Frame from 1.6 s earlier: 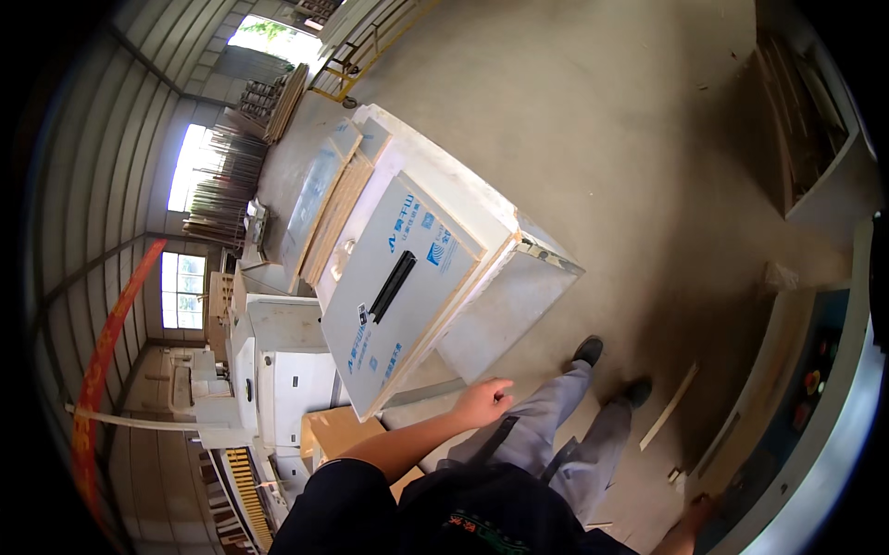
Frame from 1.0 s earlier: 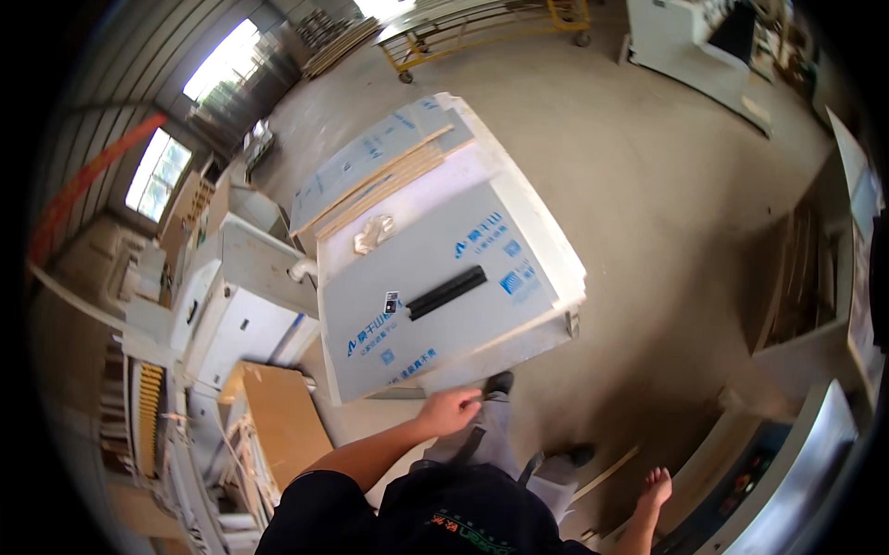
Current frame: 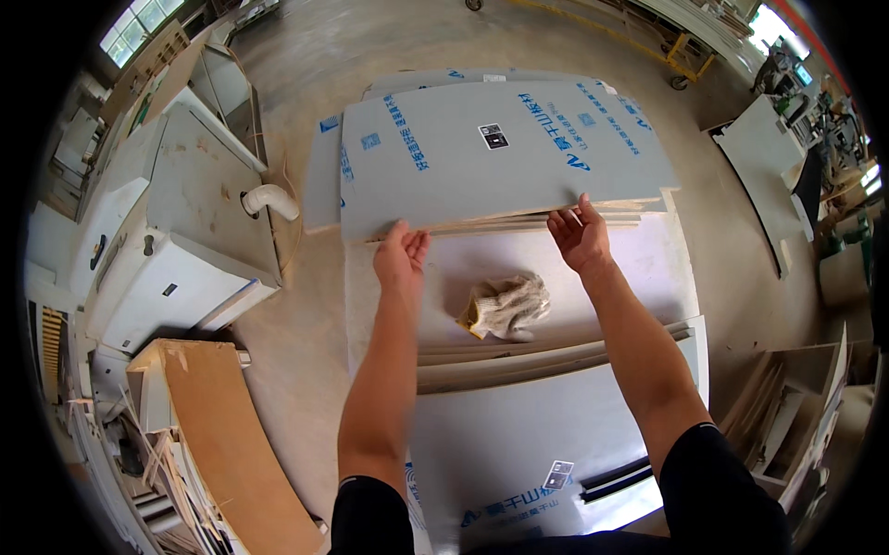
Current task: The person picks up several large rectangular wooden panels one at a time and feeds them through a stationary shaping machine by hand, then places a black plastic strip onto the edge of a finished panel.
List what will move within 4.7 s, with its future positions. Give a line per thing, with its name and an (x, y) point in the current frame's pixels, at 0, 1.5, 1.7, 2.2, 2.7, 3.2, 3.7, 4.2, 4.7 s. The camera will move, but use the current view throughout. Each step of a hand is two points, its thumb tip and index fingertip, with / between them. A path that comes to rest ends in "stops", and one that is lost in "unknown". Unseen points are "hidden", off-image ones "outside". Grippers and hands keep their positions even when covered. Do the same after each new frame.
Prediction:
gray wooden panel with blue lettering: (500, 150) (840, 434) hidden hidden hidden hidden (769, 554) (770, 551) hidden
left hand: (398, 222)/(405, 223) outside/(551, 501) outside outside outside (772, 530)/(764, 514) (768, 512)/(757, 510) (770, 510)/(758, 506) (796, 507)/(789, 524)

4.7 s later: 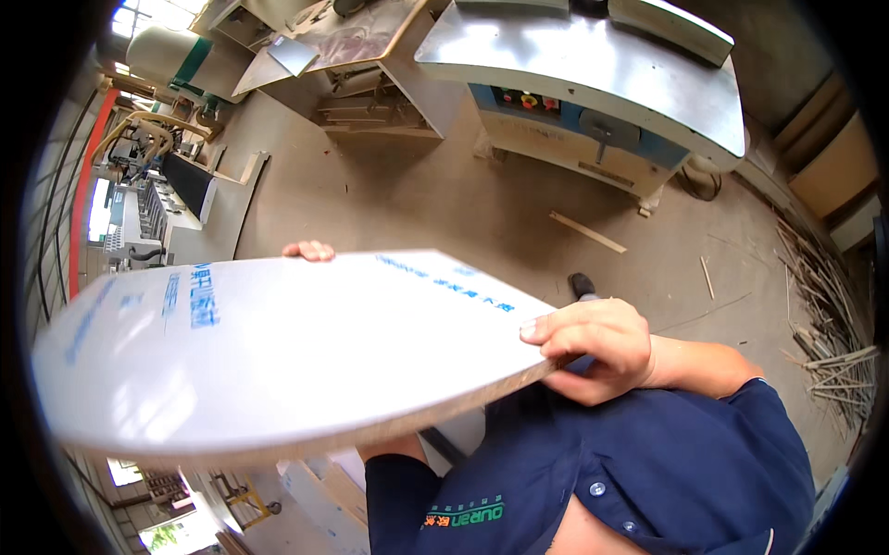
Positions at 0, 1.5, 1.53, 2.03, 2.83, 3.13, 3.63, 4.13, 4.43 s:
gray wooden panel with blue lettering: (271, 347) (493, 58) (506, 53) (586, 22) (641, 11) (675, 21) (835, 209) (847, 256) (783, 179)
left hand: (282, 280)/(294, 252) (333, 110)/(337, 128) (349, 108)/(349, 124) (375, 175)/(369, 142) (360, 151)/(358, 113) (373, 114)/(358, 92) (644, 153)/(637, 160) (683, 155)/(671, 165) (656, 96)/(620, 111)
right hand: (554, 362)/(555, 344) (610, 97)/(588, 91) (618, 100)/(595, 96) (691, 109)/(658, 94) (740, 128)/(707, 100) (781, 163)/(755, 129) (849, 354)/(850, 341) (837, 393)/(841, 375) (798, 297)/(798, 277)

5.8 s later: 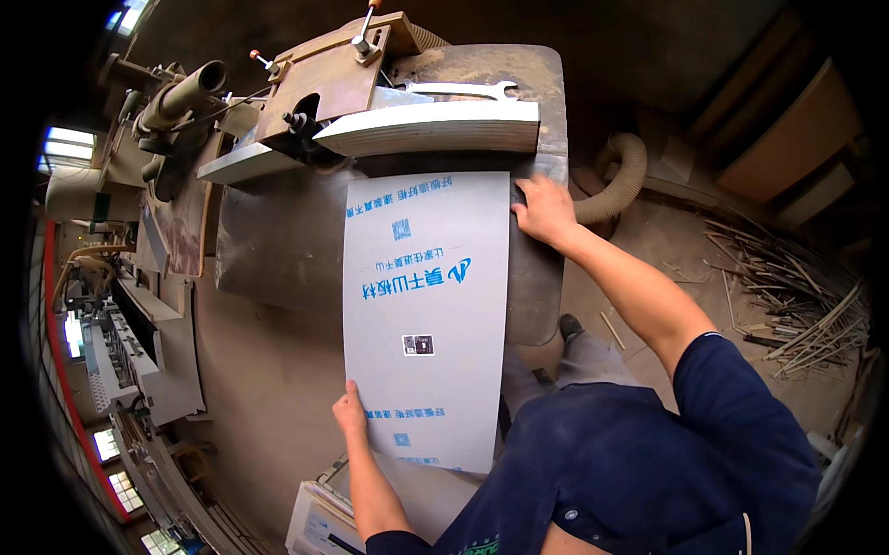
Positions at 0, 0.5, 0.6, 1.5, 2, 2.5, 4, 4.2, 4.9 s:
gray wooden panel with blue lettering: (422, 316) (430, 304) (424, 301) (424, 293) (380, 284) (361, 286) (298, 275) (293, 275) (312, 260)
left hand: (350, 381)/(358, 405) (355, 371)/(365, 397) (355, 364)/(365, 391) (416, 204)/(372, 196) unknown
right hand: (518, 205)/(522, 187) (574, 207)/(571, 192) (515, 229)/(502, 202) (468, 230)/(457, 183) (432, 228)/(420, 181) (407, 227)/(397, 182) (316, 223)/(311, 185) (309, 222)/(304, 185) (335, 158)/(330, 142)

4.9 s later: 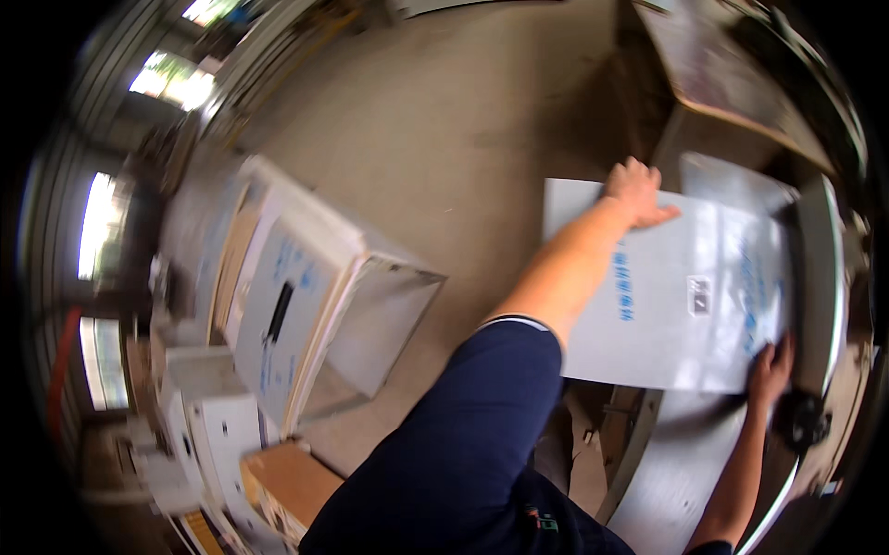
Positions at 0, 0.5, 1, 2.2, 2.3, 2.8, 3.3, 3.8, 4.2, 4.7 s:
gray wooden panel with blue lettering: (674, 289) (676, 319) (398, 233) (216, 383) (214, 396) (175, 419) (149, 435) (146, 442) (140, 424) (138, 409)
black plastic edge strip: (281, 311) (281, 311) (281, 311) (281, 311) (281, 311) (190, 344) (104, 380) (112, 421) (102, 400) (95, 380)
left hand: (677, 217)/(653, 181) (654, 250)/(620, 245) (282, 325)/(286, 317) (213, 460)/(214, 448) (212, 463)/(212, 452) (147, 468)/(137, 468) (144, 436)/(116, 423) (141, 431)/(108, 416) (130, 411)/(111, 398) (122, 385)/(106, 364)
right hand: (772, 345)/(787, 334) (686, 412)/(679, 408) (521, 307)/(519, 277) (263, 367)/(257, 354) (268, 351)/(261, 341) (331, 313)/(324, 301) (104, 368)/(86, 364) (110, 383)/(103, 397) (104, 370)/(78, 357) (136, 375)/(130, 366)

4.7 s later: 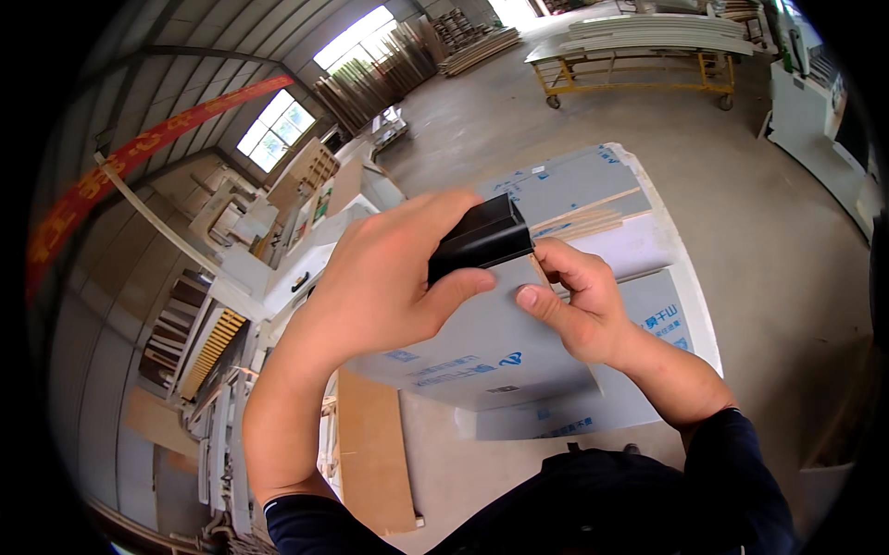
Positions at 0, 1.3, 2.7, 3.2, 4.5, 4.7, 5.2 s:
gray wooden panel with blue lettering: (469, 347) (469, 320) (467, 319) (473, 324) (481, 330) (481, 329) (470, 332)
black plastic edge strip: (472, 240) (424, 250) (451, 223) (461, 233) (454, 243) (452, 245) (422, 262)
left hand: (481, 286)/(476, 214) (442, 292)/(419, 217) (448, 236)/(437, 197) (442, 251)/(449, 202) (484, 284)/(452, 206) (480, 283)/(454, 213) (435, 318)/(412, 242)

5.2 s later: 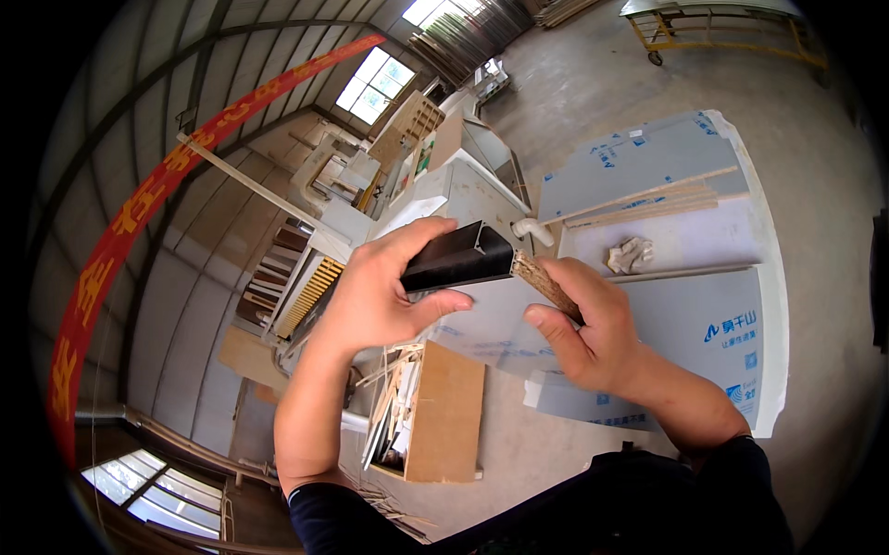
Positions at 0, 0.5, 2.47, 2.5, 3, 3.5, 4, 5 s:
gray wooden panel with blue lettering: (493, 330) (498, 325) (407, 329) (407, 329) (419, 325) (431, 329) (507, 320) (487, 329)
black plastic edge strip: (451, 259) (463, 247) (402, 269) (402, 269) (437, 250) (466, 250) (470, 227) (504, 219)
left hand: (467, 310)/(449, 236) (466, 303)/(438, 237) (399, 299)/(410, 282) (398, 298)/(410, 282) (397, 288)/(407, 268) (402, 290)/(413, 270) (430, 261)/(405, 205) (498, 255)/(478, 197)
right hand: (536, 314)/(536, 269) (549, 300)/(551, 255) (405, 275)/(390, 259) (404, 275)/(390, 259) (440, 251)/(424, 238) (484, 249)/(449, 218) (570, 280)/(584, 222) (550, 279)/(559, 243)

